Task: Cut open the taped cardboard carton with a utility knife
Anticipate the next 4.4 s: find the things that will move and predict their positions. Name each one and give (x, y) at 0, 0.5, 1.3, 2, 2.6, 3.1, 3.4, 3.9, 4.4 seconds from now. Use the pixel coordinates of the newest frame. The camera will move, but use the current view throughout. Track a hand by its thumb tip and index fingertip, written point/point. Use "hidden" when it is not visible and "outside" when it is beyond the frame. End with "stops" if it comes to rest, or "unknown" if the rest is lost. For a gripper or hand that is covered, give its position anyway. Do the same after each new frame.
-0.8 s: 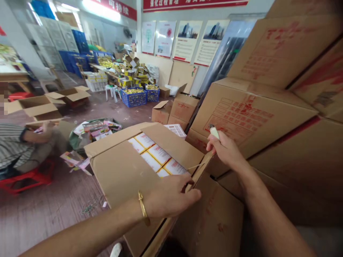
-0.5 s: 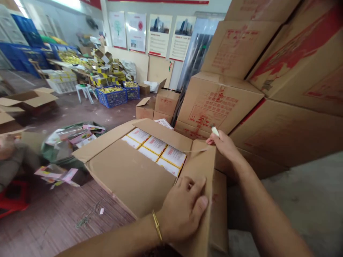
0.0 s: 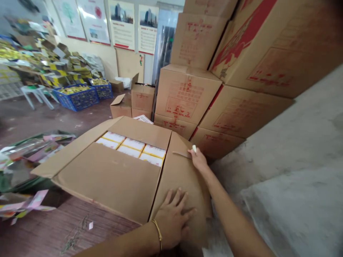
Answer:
brown cardboard carton of white and yellow boxes: (123, 170) (119, 165) (119, 186) (123, 190) (126, 177) (123, 176) (118, 177) (122, 167) (131, 145)
pale green utility knife: (194, 149) (178, 161) (181, 165) (185, 170) (181, 170) (167, 154) stops
left hand: (193, 231)/(197, 211) (154, 169)/(154, 170) (75, 240)/(82, 238) outside (114, 221)/(111, 216) (126, 222)/(118, 219) (112, 242)/(113, 237) (121, 141)/(129, 136) (138, 96)/(136, 93)
right hand: (191, 151)/(190, 151) (177, 163)/(174, 161) (179, 165)/(178, 164) (182, 170)/(182, 173) (178, 170)/(178, 172) (165, 155)/(166, 151) (164, 154)/(164, 153) stops

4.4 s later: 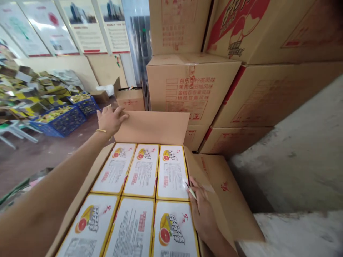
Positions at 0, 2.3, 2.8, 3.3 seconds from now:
brown cardboard carton of white and yellow boxes: (138, 196) (121, 213) (123, 213) (124, 219)
pale green utility knife: (191, 191) (156, 151) stops
left hand: (126, 114)/(122, 109) (93, 149)/(80, 143) (113, 149)/(113, 150) (117, 149)/(109, 158)
right hand: (189, 192)/(184, 188) (156, 153)/(155, 152) (154, 153)/(153, 153) (157, 151)/(155, 151)

